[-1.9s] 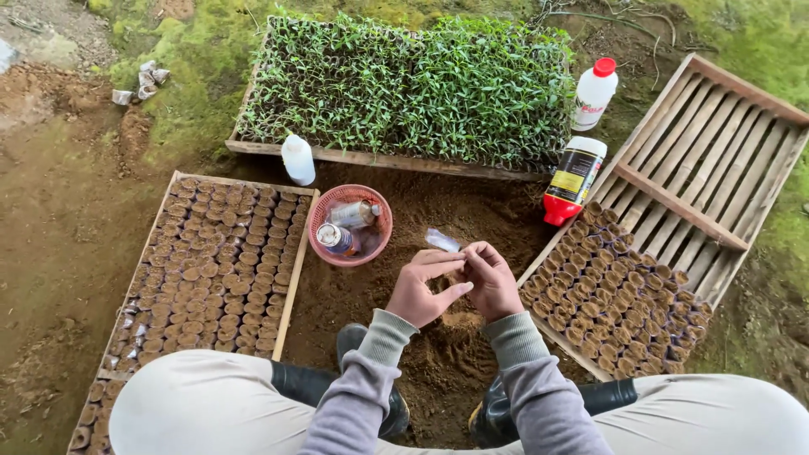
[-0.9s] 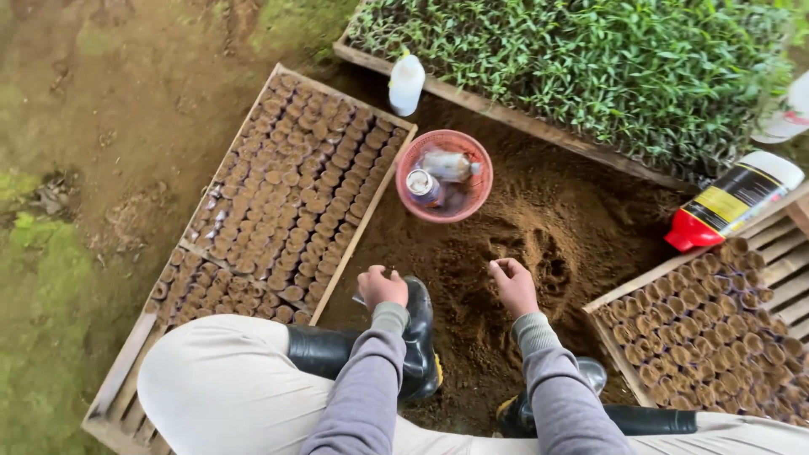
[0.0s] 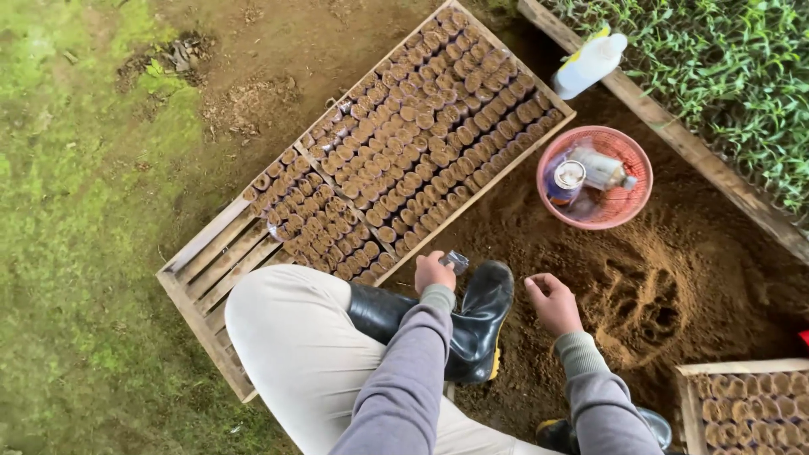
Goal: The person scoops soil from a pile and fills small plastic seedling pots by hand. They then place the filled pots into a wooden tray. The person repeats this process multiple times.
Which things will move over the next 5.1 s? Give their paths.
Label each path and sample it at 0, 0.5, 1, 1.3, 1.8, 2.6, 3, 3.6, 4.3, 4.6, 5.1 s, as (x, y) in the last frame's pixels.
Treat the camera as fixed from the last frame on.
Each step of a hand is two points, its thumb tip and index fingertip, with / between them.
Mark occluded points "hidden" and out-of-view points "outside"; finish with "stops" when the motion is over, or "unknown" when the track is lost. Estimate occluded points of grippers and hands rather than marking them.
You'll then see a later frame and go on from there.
small plastic seedling pot: (455, 262) (469, 244) (611, 277) (675, 325) (713, 355) (688, 364) (687, 349) (679, 348) (670, 348) stops
left hand: (450, 266)/(443, 256) (473, 251)/(469, 252) (609, 290)/(603, 287) (668, 331)/(660, 330) (715, 348)/(716, 361) (691, 361)/(701, 374) (676, 372)/(696, 367) (663, 369)/(689, 353) (667, 359)/(671, 350) (675, 355)/(674, 353) (673, 368)/(678, 359)
right hand: (527, 281)/(528, 282) (524, 282)/(525, 282) (640, 279)/(618, 267) (712, 322)/(677, 303) (741, 345)/(702, 329) (690, 345)/(689, 335) (697, 333)/(694, 323) (681, 330)/(677, 320) (670, 330)/(665, 318) stops

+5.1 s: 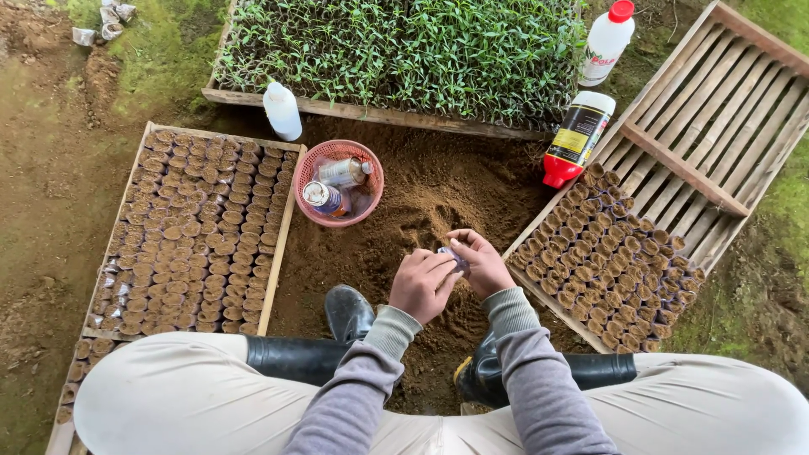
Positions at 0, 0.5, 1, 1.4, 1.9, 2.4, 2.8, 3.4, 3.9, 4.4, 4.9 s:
small plastic seedling pot: (454, 259) (452, 256) (451, 257) (449, 256) (443, 256) (417, 242) (423, 244) (429, 246) stops
left hand: (457, 273)/(456, 264) (468, 300)/(457, 265) (456, 293)/(454, 263) (459, 304)/(454, 266) (456, 311)/(448, 265) (432, 285)/(421, 246) (437, 291)/(427, 255) (441, 291)/(435, 249) (436, 285)/(429, 249) (432, 278)/(430, 244) (434, 285)/(431, 255)
right hand: (452, 242)/(449, 235) (453, 241)/(446, 238) (452, 247)/(450, 239) (453, 245)/(453, 238) (444, 252)/(446, 247) (426, 246)/(425, 221) (440, 266)/(437, 257) (433, 247)/(429, 237) (448, 243)/(438, 233) (436, 283)/(435, 275) (437, 247)/(429, 235)

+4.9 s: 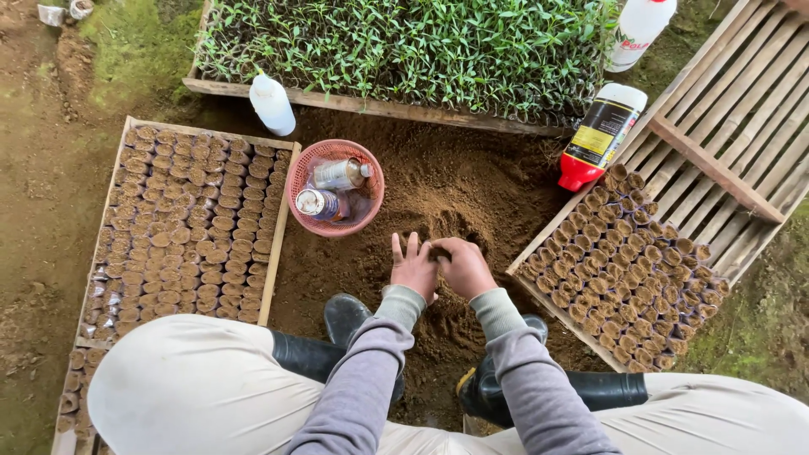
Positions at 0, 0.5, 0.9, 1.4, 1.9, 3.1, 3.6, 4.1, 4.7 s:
right hand: (440, 258)/(431, 245) (447, 262)/(436, 257) (454, 265)/(438, 252) (443, 294)/(438, 280) (440, 263)/(436, 251) (443, 283)/(442, 266) (437, 289)/(438, 280) (441, 258)/(431, 248) (441, 269)/(431, 256)

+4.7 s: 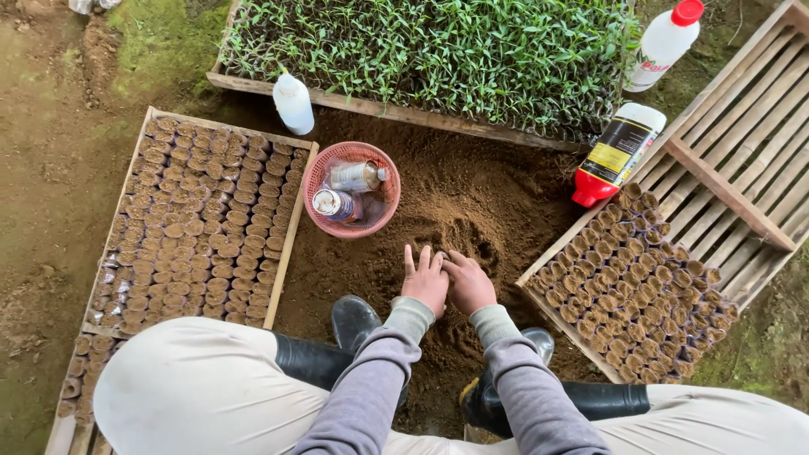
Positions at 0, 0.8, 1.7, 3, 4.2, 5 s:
small plastic seedling pot: (442, 260) (442, 272) (428, 280) (424, 275) stops
left hand: (444, 305)/(442, 271) (427, 246)/(448, 256) (401, 245)/(441, 255) (399, 245)/(439, 253) (404, 245)/(444, 263) (400, 242)/(438, 258)
right hand: (451, 277)/(441, 263) (447, 282)/(445, 273) (422, 304)/(421, 289) (420, 302)/(413, 286) (419, 295)/(418, 278) (421, 297)/(419, 288)

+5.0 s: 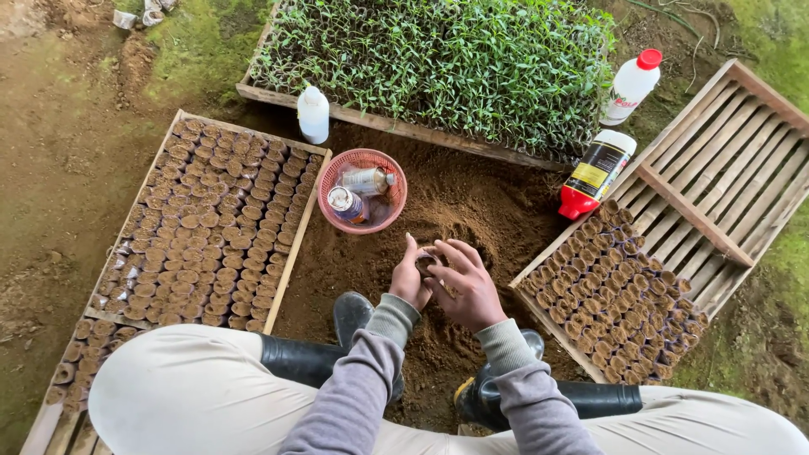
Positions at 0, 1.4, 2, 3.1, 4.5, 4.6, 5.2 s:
small plastic seedling pot: (427, 265) (419, 258) (431, 264) (440, 267) (447, 276) (445, 276) (442, 267)
left hand: (407, 234)/(442, 251) (396, 227)/(436, 238) (405, 234)/(444, 247) (416, 237)/(455, 252) (425, 244)/(461, 263) (423, 241)/(459, 260) (422, 236)/(463, 251)
right hand: (429, 278)/(428, 269) (427, 293)/(427, 287) (469, 230)/(457, 235) (449, 248)/(454, 225) (494, 224)/(472, 254) (490, 223)/(461, 247) (437, 271)/(443, 233)

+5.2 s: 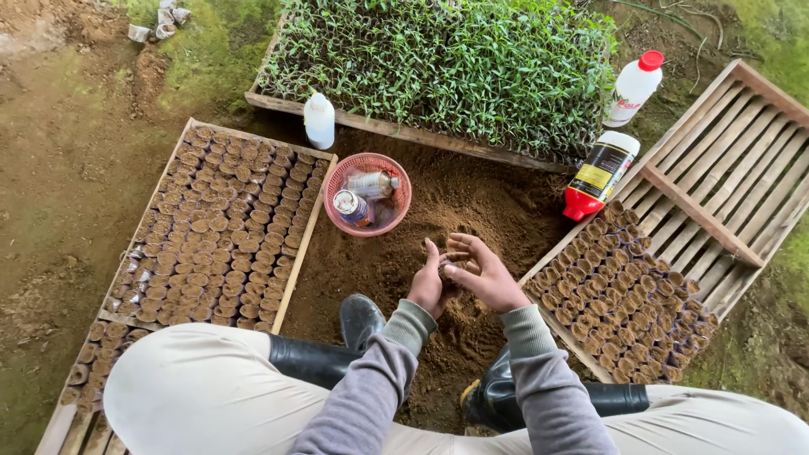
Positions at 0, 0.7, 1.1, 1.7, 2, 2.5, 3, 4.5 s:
small plastic seedling pot: (449, 269) (448, 272) (449, 271) (462, 271) (484, 279) (508, 288) (573, 259) (626, 197)
left hand: (428, 238)/(469, 254) (426, 239)/(468, 255) (427, 240)/(471, 254) (430, 233)/(477, 254) (464, 227)/(508, 267) (500, 232)/(538, 275) (509, 268)/(491, 241) (490, 300)/(461, 271)
right hand: (443, 273)/(449, 235) (448, 271)/(452, 236) (443, 273)/(450, 235) (454, 283)/(456, 238) (484, 298)/(479, 275) (513, 298)/(510, 286) (557, 263)/(568, 253) (630, 190)/(627, 189)

